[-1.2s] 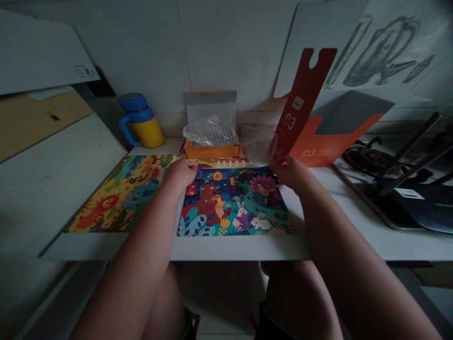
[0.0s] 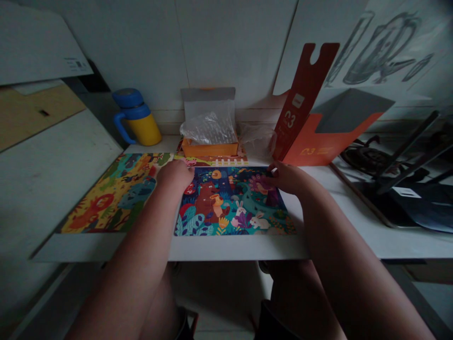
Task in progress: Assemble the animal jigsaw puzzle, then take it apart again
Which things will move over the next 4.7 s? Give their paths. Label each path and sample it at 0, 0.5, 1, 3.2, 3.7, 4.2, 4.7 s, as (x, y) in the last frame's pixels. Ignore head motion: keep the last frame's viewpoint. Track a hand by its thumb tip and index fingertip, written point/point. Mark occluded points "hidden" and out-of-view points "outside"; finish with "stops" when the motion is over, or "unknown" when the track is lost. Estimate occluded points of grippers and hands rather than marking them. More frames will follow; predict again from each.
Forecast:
left hand: (193, 168)/(185, 166) (194, 169)/(185, 165) (197, 169)/(190, 167) (204, 174)/(195, 162) (207, 171)/(202, 165) (210, 171)/(205, 163) (208, 173)/(206, 163)

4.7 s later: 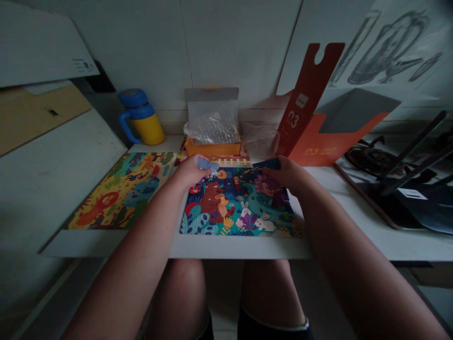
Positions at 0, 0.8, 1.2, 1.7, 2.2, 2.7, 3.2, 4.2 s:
bunch of blue and purple puzzle pieces: (267, 173) (266, 164) (274, 155) (253, 164) (244, 170) (241, 171) stops
blue and red puzzle corner pieces: (206, 166) (216, 167) (220, 169) (228, 169) (226, 174) hidden hidden hidden
left hand: (211, 172)/(208, 162) (227, 172)/(224, 166) (231, 177)/(226, 172) (240, 176)/(238, 170) (232, 166)/(236, 166) (240, 164)/(239, 165) (235, 170)/(238, 166) (239, 169)/(240, 164)
right hand: (262, 172)/(264, 171) (263, 163)/(267, 156) (270, 155)/(278, 147) (250, 163)/(256, 156) (242, 168)/(247, 160) (239, 170)/(242, 165) (247, 161)/(252, 170) (239, 174)/(237, 161)

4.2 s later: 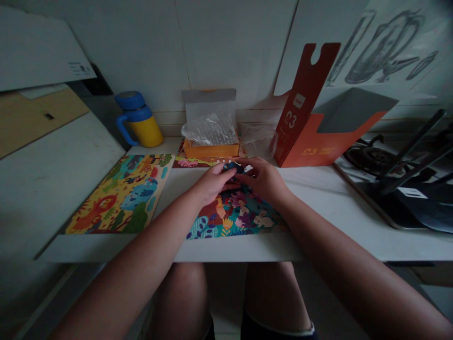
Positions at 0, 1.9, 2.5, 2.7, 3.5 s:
bunch of blue and purple puzzle pieces: (237, 173) (241, 174) (238, 178) (230, 181) (246, 169)
left hand: (237, 170)/(238, 165) (235, 155)/(249, 168) (241, 160)/(245, 174) (223, 149)/(240, 166) (232, 161)/(244, 171)
right hand: (237, 175)/(235, 162) (231, 178)/(235, 168) (222, 197)/(229, 162) (223, 196)/(220, 169) (238, 177)/(240, 162)

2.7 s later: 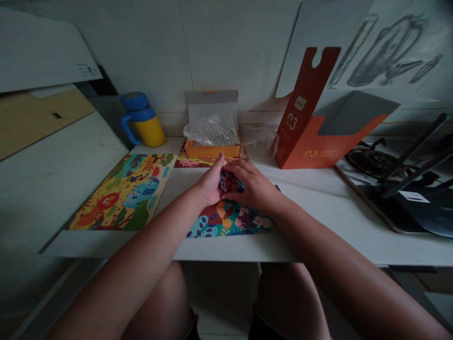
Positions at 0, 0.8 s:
bunch of blue and purple puzzle pieces: (231, 181) (247, 170)
left hand: (224, 150)/(241, 167) (233, 162)/(244, 172)
right hand: (223, 196)/(221, 170) (238, 178)/(241, 163)

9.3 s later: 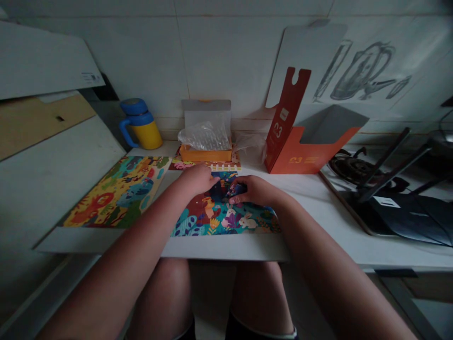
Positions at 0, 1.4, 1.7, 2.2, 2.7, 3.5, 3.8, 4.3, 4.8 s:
bunch of blue and purple puzzle pieces: (239, 190) (234, 196) (234, 195) (236, 181) (236, 183) (238, 181) (237, 181) (238, 181) (235, 188)
blue and orange puzzle edge pieces: (222, 178) (220, 175) (220, 174) (223, 168) (225, 168) (227, 166) (228, 166) (227, 169) (226, 171)
left hand: (219, 179)/(211, 178) (224, 174)/(219, 175) (223, 178)/(219, 174) (229, 171)/(225, 168) (228, 166)/(226, 169) stops
right hand: (229, 203)/(233, 193) (226, 208)/(228, 200) (226, 208)/(229, 199) (225, 182)/(233, 174) (225, 183)/(230, 183) (226, 186)/(235, 182) (226, 186)/(233, 182) (226, 187)/(228, 181) (226, 193)/(226, 193)

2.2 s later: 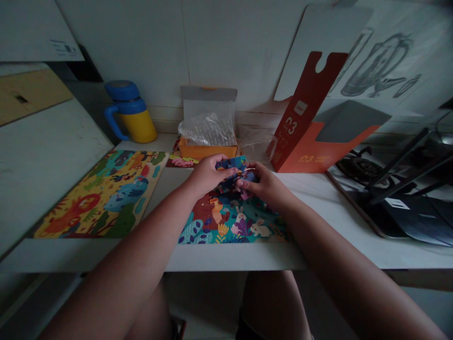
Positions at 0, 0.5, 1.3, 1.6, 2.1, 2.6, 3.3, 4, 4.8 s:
blue and orange puzzle edge pieces: (232, 166) (235, 166) (237, 164) (239, 164) (238, 168) (239, 170) (238, 174) hidden hidden
left hand: (238, 169)/(232, 166) (238, 164)/(234, 167) (239, 161)/(234, 165) (241, 160)/(234, 163) (241, 164)/(235, 165) (242, 164)/(236, 165) (249, 173)/(238, 173) (241, 168)/(239, 171) (235, 174)/(240, 171)
right hand: (236, 183)/(242, 173) (237, 184)/(239, 183) (235, 187)/(243, 182) (236, 187)/(241, 182) (237, 188)/(236, 181) (239, 196)/(235, 194) (263, 161)/(236, 173) (235, 192)/(238, 182) (238, 189)/(248, 172)

